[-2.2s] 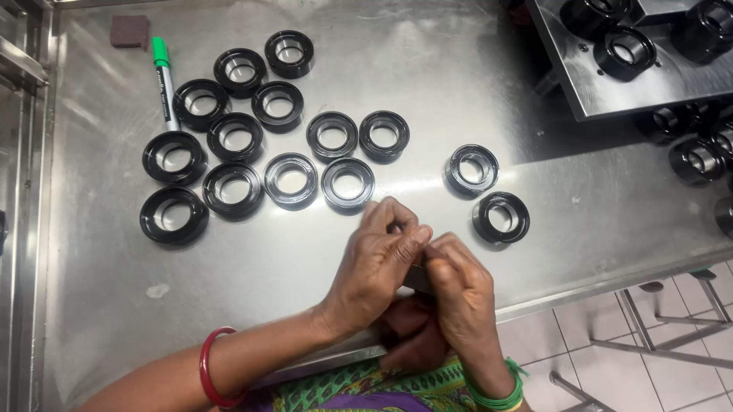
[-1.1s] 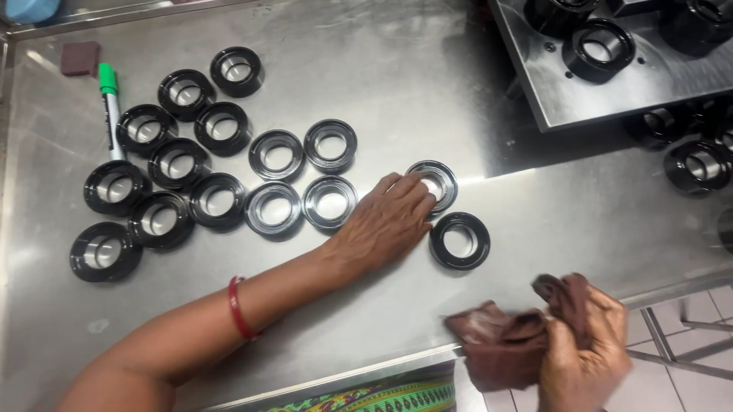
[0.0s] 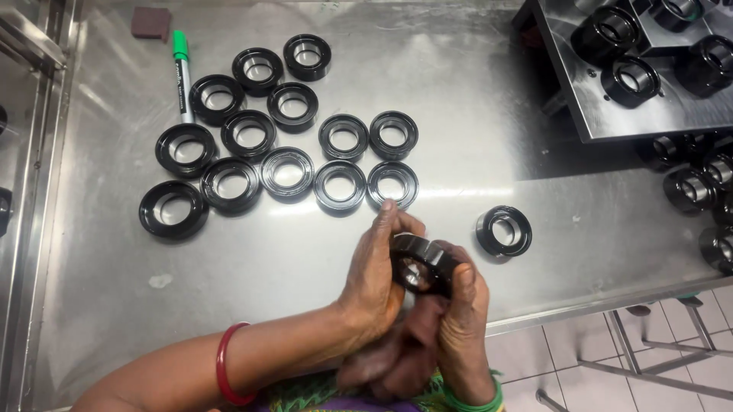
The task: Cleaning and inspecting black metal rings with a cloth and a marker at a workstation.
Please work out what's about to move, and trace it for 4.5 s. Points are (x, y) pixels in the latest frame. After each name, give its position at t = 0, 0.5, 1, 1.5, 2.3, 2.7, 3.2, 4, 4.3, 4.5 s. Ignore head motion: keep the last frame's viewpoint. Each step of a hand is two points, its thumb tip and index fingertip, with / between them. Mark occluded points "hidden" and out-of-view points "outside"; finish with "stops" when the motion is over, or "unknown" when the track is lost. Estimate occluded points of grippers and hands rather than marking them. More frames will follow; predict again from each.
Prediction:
maroon cloth: (401, 349) (427, 355) (529, 326) (448, 326) (450, 319) (500, 300) (504, 304) (697, 207) (710, 212) (707, 213)
black metal ring: (421, 263) (393, 254) (251, 265) stops
black metal ring: (504, 231) (504, 231) (492, 231) (448, 269) (453, 270) (428, 148) (373, 189) stops
black metal ring: (340, 187) (340, 187) (340, 187) (340, 187) (340, 187) (340, 187) (308, 130) hidden hidden hidden
black metal ring: (393, 134) (393, 134) (393, 134) (393, 134) (393, 134) (393, 134) (346, 131) hidden hidden hidden
left hand: (389, 200)/(416, 228) (403, 248)/(420, 234) (479, 271)/(486, 230) (431, 229)/(440, 259) (464, 306)/(450, 294) (450, 178)/(436, 157) (332, 158)/(303, 140) (657, 187)/(651, 143) (663, 173)/(660, 139) (662, 171)/(660, 140)
right hand: (475, 270)/(430, 253) (444, 323)/(424, 292) (558, 304)/(572, 278) (468, 304)/(470, 276) (450, 266)/(471, 239) (514, 252)/(524, 241) (535, 254)/(547, 233) (724, 147)/(731, 121) (709, 144)/(714, 128) (695, 148)/(701, 139)

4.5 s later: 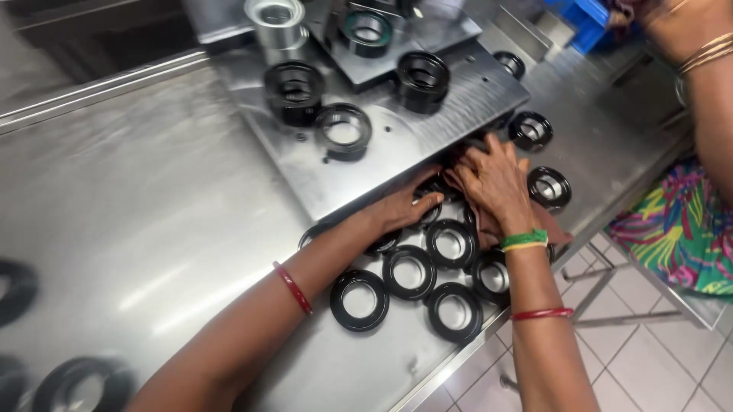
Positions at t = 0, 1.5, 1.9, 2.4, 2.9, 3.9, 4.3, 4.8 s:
maroon cloth: (493, 217) outside outside outside outside outside outside outside
left hand: (444, 197)/(437, 166) outside outside outside outside outside outside outside/(223, 406)
right hand: (458, 169)/(460, 158) outside outside outside outside/(351, 397) outside outside outside

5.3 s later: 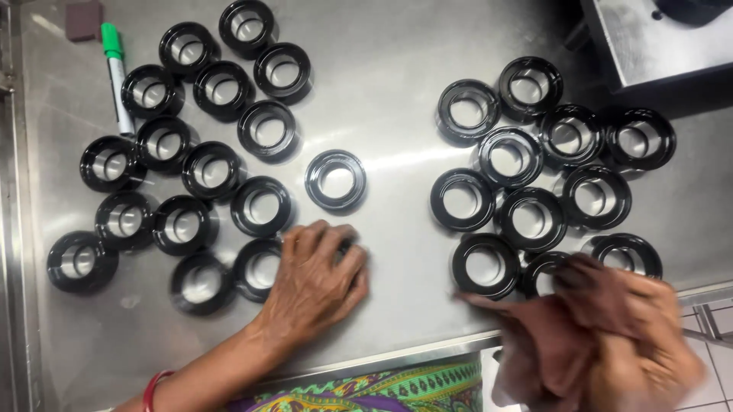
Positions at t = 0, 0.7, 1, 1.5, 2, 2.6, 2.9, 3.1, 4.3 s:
maroon cloth: (559, 332) (441, 267) (407, 330) (429, 322) (521, 307) (580, 333) (515, 313) (453, 289) (436, 312)
black metal ring: (336, 181) (336, 181) (336, 181) (336, 181) (336, 181) (290, 147) (238, 190) stops
black metal ring: (338, 252) (238, 250) stops
black metal ring: (463, 199) (409, 253) (381, 248) (392, 267) (415, 172) (355, 160) (288, 145) stops
black metal ring: (486, 265) (486, 265) (486, 265) (486, 265) (486, 265) (486, 265) (440, 247) (427, 279) (387, 273)
left hand: (367, 280)/(366, 249) (410, 205)/(432, 234) (377, 202)/(386, 232) (351, 219)/(389, 221) (454, 178)/(443, 135) (375, 166)/(373, 149) (456, 274)/(446, 250) (434, 222)/(439, 261) (382, 202)/(439, 221)
right hand: (585, 300)/(566, 271) (451, 271)/(436, 236) (412, 299)/(395, 274) (434, 261)/(430, 242) (538, 283)/(535, 251) (617, 307)/(627, 289) (541, 287)/(550, 258) (466, 298)/(452, 260) (437, 310)/(423, 291)

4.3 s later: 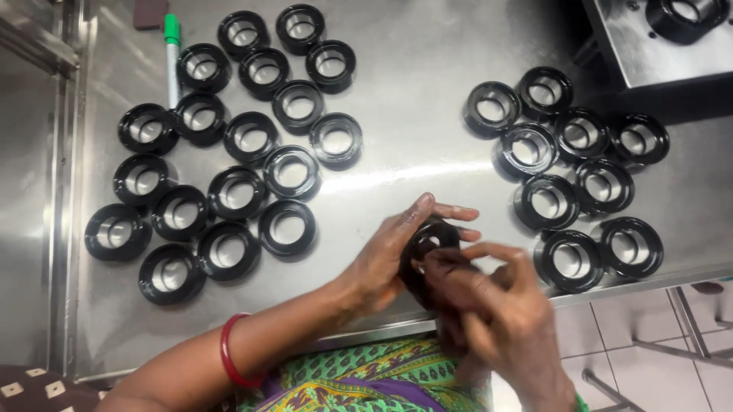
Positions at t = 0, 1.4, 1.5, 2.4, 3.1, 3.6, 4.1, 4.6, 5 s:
maroon cloth: (458, 303) (406, 319) (425, 308) (434, 320) (539, 313) (379, 319) (326, 370) (418, 245) (48, 280)
black metal ring: (431, 250) (325, 196) stops
black metal ring: (493, 109) (416, 242) (420, 255) (432, 257) (371, 121) stops
black metal ring: (528, 150) (528, 150) (528, 150) (528, 150) (494, 154) (399, 217) (392, 251) (357, 306) (295, 296)
left hand: (417, 192)/(467, 215) (404, 208)/(431, 234) (417, 229)/(420, 241) (436, 208)/(443, 224) (496, 189)/(497, 167) (388, 177)/(413, 212) (412, 320)/(400, 272) (367, 356)/(351, 340) (260, 331)/(282, 308)
right hand: (459, 303)/(447, 283) (414, 295)/(411, 257) (450, 266)/(453, 240) (418, 292)/(437, 267) (570, 269)/(592, 251) (422, 261)/(428, 239) (395, 255)/(389, 213) (472, 170)/(504, 155) (200, 35)/(182, 21)

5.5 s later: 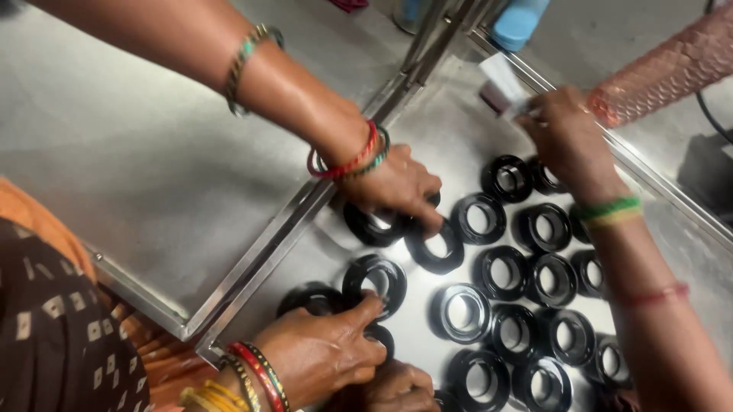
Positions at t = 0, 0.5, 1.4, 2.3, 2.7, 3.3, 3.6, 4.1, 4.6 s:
green-capped marker: (506, 86) (496, 275) (402, 252) (579, 367) (713, 350) (580, 391) (492, 392) outside outside
black metal ring: (630, 361) (630, 361) (630, 361) (630, 361) (630, 361) (630, 361) (630, 361) (599, 351) hidden
black metal ring: (542, 166) (542, 166) (542, 166) (542, 166) (542, 166) (542, 166) (542, 166) (542, 166) (521, 144)
black metal ring: (605, 271) (605, 271) (605, 271) (605, 271) (605, 271) (605, 271) (605, 271) (605, 271) (567, 243)
black metal ring: (596, 216) (596, 216) (596, 216) (596, 216) (596, 216) (596, 216) (596, 216) (596, 216) (562, 180)
black metal ring: hidden hidden hidden (537, 366) (537, 366) (537, 366) (537, 366) (542, 369) (436, 332)
left hand: (349, 373)/(349, 369) (467, 380)/(419, 298) (361, 214)/(358, 217) (421, 253)/(420, 245) (424, 391)/(437, 396) outside outside (588, 349)/(581, 314) (552, 224)/(554, 198)
right hand: (523, 121)/(529, 111) (454, 277)/(462, 287) outside/(477, 337) (586, 389)/outside outside/(705, 371) (639, 401)/(565, 410) outside (538, 396)/(571, 302) (451, 345)/(485, 260)

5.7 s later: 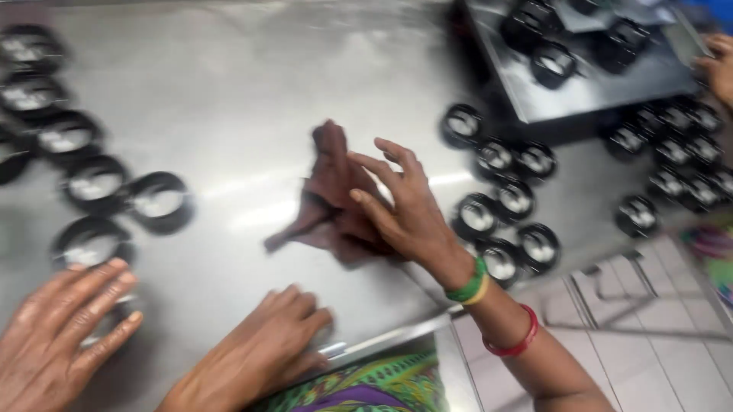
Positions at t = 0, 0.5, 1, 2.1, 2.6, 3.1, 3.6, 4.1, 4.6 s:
maroon cloth: (334, 206) (331, 198) (338, 218) hidden hidden hidden hidden (294, 257) (294, 242)
left hand: (328, 372)/(332, 332) (239, 278)/(226, 251) (360, 180)/(337, 179) (566, 173)/(576, 142) (579, 151)/(572, 125) (539, 153)/(546, 138) (531, 166)/(533, 138) (296, 239)/(283, 216) (282, 215)/(259, 211)
right hand: (356, 195)/(354, 157) (504, 240)/(528, 210) (372, 222)/(366, 201) (607, 94)/(613, 79) (605, 97)/(622, 81) (591, 119)/(605, 110) (554, 134)/(570, 132) (646, 173)/(675, 166) (577, 171)/(592, 167)

